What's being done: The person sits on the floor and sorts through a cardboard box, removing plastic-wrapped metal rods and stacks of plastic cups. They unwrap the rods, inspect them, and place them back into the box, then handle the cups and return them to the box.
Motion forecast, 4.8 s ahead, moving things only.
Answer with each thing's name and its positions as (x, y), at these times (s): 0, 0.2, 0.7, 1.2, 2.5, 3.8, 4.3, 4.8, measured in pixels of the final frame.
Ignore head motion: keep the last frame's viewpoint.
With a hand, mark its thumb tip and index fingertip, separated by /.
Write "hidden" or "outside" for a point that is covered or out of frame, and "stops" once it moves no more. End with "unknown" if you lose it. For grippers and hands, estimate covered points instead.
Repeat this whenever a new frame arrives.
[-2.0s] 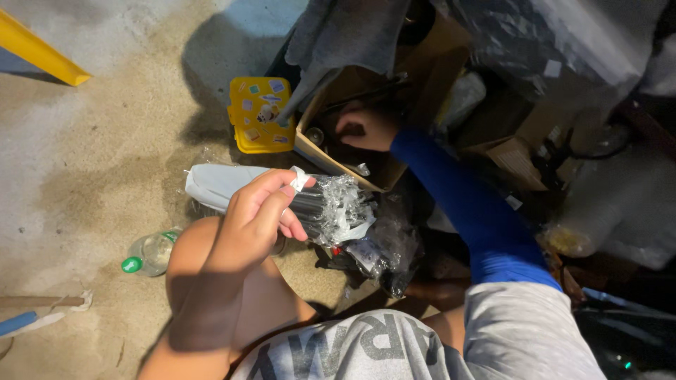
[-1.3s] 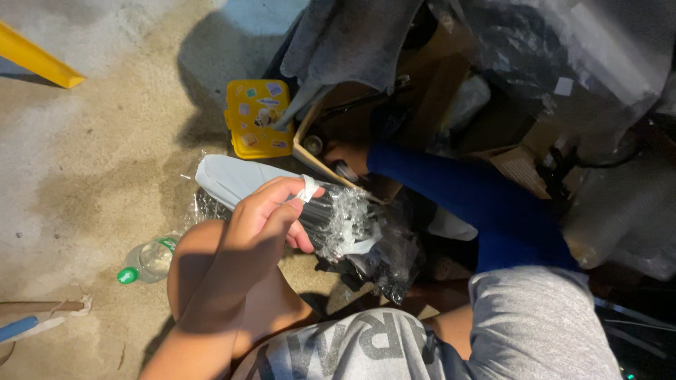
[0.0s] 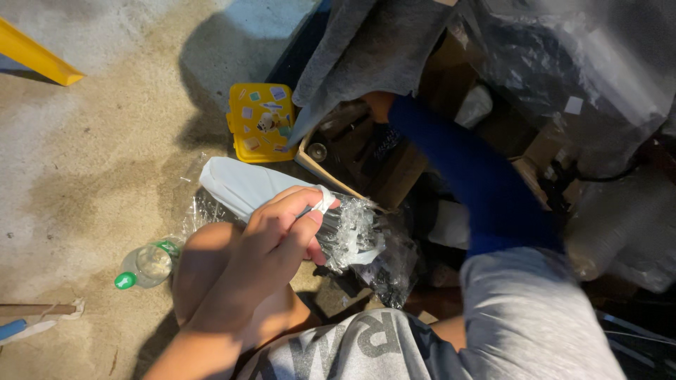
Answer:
white plastic bag of wrapped black rods: (290, 207) (290, 207) (290, 208) (293, 224) (408, 360) (385, 296) (377, 295) (391, 305)
large bunch of wrapped black rods: (367, 126) (366, 134) (389, 114) (417, 87) (482, 237) (457, 197) (452, 193) (455, 206)
left hand: (315, 213)/(328, 205) (320, 215)/(334, 209) (324, 213)/(336, 207) (333, 203)/(342, 199) (427, 296)/(429, 282) (430, 270)/(425, 257) (432, 279)/(426, 263) (432, 278)/(422, 273)
right hand: (362, 109)/(359, 91) (366, 122)/(362, 106) (363, 110)/(356, 99) (403, 97)/(391, 87) (494, 219)/(459, 207) (469, 247)/(441, 230) (461, 236)/(446, 229) (469, 264)/(453, 243)

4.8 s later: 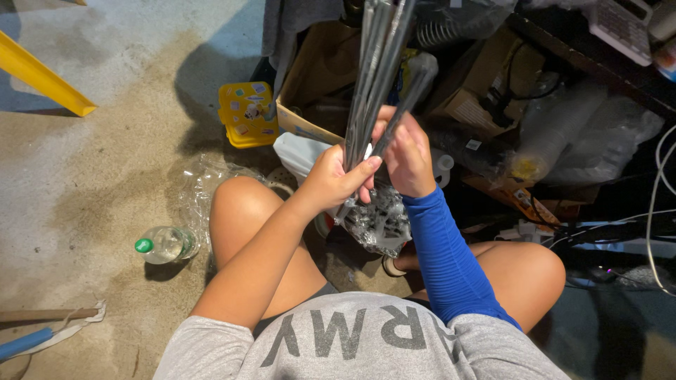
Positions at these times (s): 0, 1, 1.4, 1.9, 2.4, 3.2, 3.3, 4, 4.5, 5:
white plastic bag of wrapped black rods: (354, 198) (335, 180) (344, 189) (362, 209) (313, 172) (260, 148) (253, 148) (274, 151) (263, 140) (277, 145)
large bunch of wrapped black rods: (372, 93) (378, 96) (371, 97) (475, 120) (399, 145) hidden hidden hidden hidden hidden
left hand: (377, 162)/(373, 168) (367, 156)/(357, 150) (371, 156)/(368, 152) (372, 163)/(377, 159) (322, 119)/(354, 122) (261, 123)/(307, 128) (264, 126)/(300, 130) (305, 162)/(287, 177) (314, 154)/(298, 167) (322, 158)/(305, 169)
right hand: (393, 131)/(380, 123) (359, 136)/(364, 134) (381, 131)/(399, 97) (468, 96)/(458, 103) (375, 134)/(383, 117) (303, 175)/(301, 130) (309, 165)/(309, 121) (324, 105)/(325, 97) (342, 110)/(344, 102) (346, 120)/(349, 112)

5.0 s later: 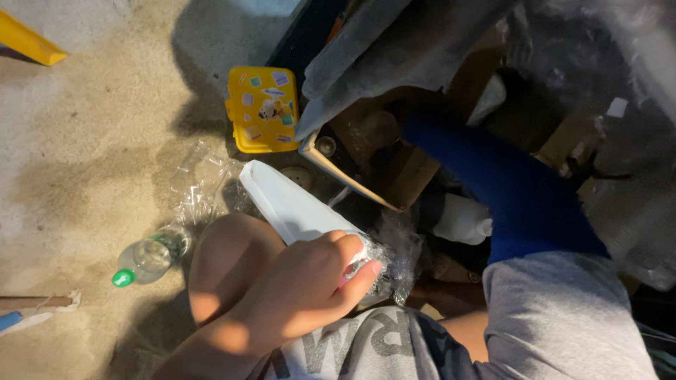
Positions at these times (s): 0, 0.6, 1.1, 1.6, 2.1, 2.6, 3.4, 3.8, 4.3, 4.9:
white plastic bag of wrapped black rods: (314, 222) (320, 224) (343, 286) (355, 286) (364, 295) (368, 293) (354, 274) (358, 284) (366, 292) (369, 302)
small bunch of wrapped black rods: hidden (415, 132) (381, 220) (399, 227) (408, 226) (400, 229) (391, 224) (393, 223) (395, 226) (396, 233)
left hand: (375, 268)/(347, 266) (363, 266)/(343, 261) (392, 259)/(386, 247) (396, 244)/(400, 237) (405, 237)/(404, 234) (413, 241)/(411, 233) (406, 237)/(398, 239) (405, 231)/(399, 236) (409, 237)/(404, 231) (415, 252)/(411, 249)
right hand: (389, 126)/(394, 114) (431, 154)/(435, 143) (394, 265)/(381, 237) (399, 263)/(403, 254) (425, 265)/(409, 258) (412, 274)/(409, 263) (405, 283)/(408, 271) (416, 273)/(402, 272) (416, 277)/(414, 265) (424, 276)/(413, 265)

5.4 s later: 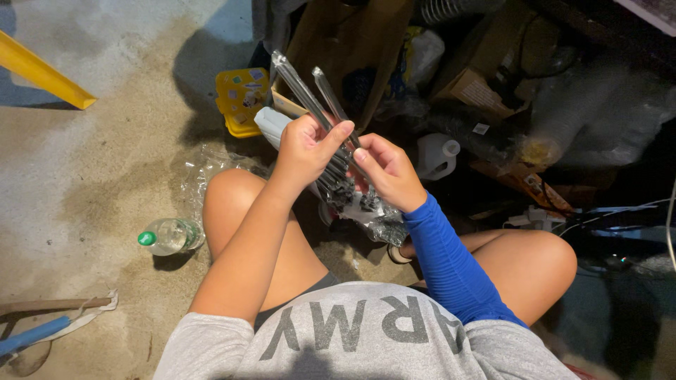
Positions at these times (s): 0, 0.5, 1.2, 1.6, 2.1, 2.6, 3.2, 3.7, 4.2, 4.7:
white plastic bag of wrapped black rods: (327, 169) (323, 188) (317, 182) (332, 179) (313, 166) (295, 144) (277, 125) (282, 121) (279, 128) (288, 156)
small bunch of wrapped black rods: (330, 119) (341, 124) (351, 127) (386, 116) (334, 161) hidden hidden hidden hidden hidden
left hand: (348, 126)/(345, 132) (348, 127)/(347, 134) (352, 134)/(345, 144) (323, 110)/(323, 123) (318, 115)/(321, 127) (273, 109)/(290, 125) (326, 140)/(312, 144) (331, 145)/(316, 150) (333, 148)/(318, 148) (331, 162)/(315, 164)
right hand: (358, 152)/(352, 156) (356, 151)/(352, 156) (369, 151)/(367, 158) (401, 163)/(400, 168) (341, 175)/(349, 168) (335, 154)/(353, 105) (355, 92)/(358, 81) (334, 127)/(339, 121) (319, 138)/(324, 133) (347, 120)/(351, 114)

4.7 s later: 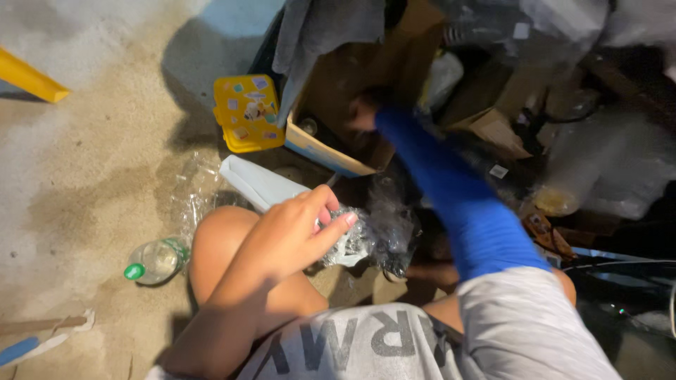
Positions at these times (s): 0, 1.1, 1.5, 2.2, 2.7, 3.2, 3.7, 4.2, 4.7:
white plastic bag of wrapped black rods: (301, 209) (317, 212) (335, 249) (360, 284) (286, 244) (302, 236) (309, 268) (358, 240) (385, 238)
clear plastic wrapper scrap: hidden hidden (439, 115) (398, 173) (281, 170) (175, 168) hidden hidden hidden
left hand: (353, 223)/(331, 216) (362, 204)/(340, 202) (370, 208)/(347, 204) (364, 166)/(378, 184) (360, 157)/(375, 156) (378, 168)/(372, 161) (353, 185)/(360, 199) (343, 190)/(342, 194) (357, 190)/(347, 188)
right hand: (352, 124)/(356, 117) (330, 133)/(338, 124) (478, 115)/(486, 89) (417, 174)/(386, 178) (376, 216)/(355, 195) (219, 193)/(158, 132) (374, 265)/(406, 191) (377, 241)/(386, 195) (405, 216)/(405, 207)

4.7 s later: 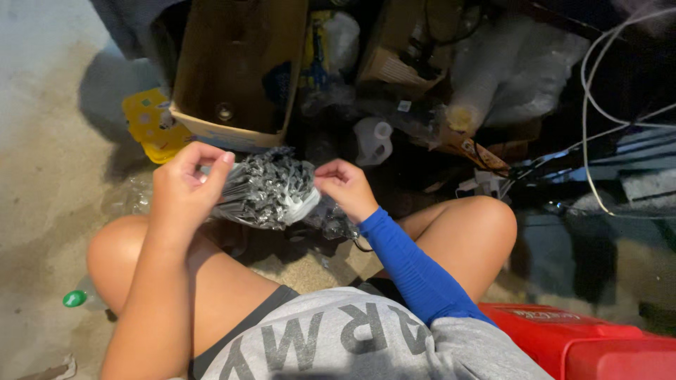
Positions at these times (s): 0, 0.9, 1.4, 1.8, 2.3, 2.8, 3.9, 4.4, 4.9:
white plastic bag of wrapped black rods: (259, 190) (329, 175) (371, 172) (326, 239) (320, 248) (318, 242) (324, 237) stops
sleeve of stacked plastic cups: hidden hidden hidden hidden hidden hidden hidden (403, 13) (401, 54)
left hand: (230, 156)/(225, 159) (250, 160)/(254, 149) (301, 190)/(305, 174) (282, 223)/(282, 221) (289, 241)/(287, 234) (289, 235)/(289, 229) (245, 150)/(231, 114) (256, 148)/(239, 112) (303, 142)/(291, 131)
right hand: (318, 181)/(318, 173) (410, 173)/(430, 135) (467, 173)/(479, 143) (391, 243)/(385, 221) (340, 252)/(345, 244) (342, 252)/(345, 236) outside (405, 44)/(404, 39) (410, 97)/(416, 108)

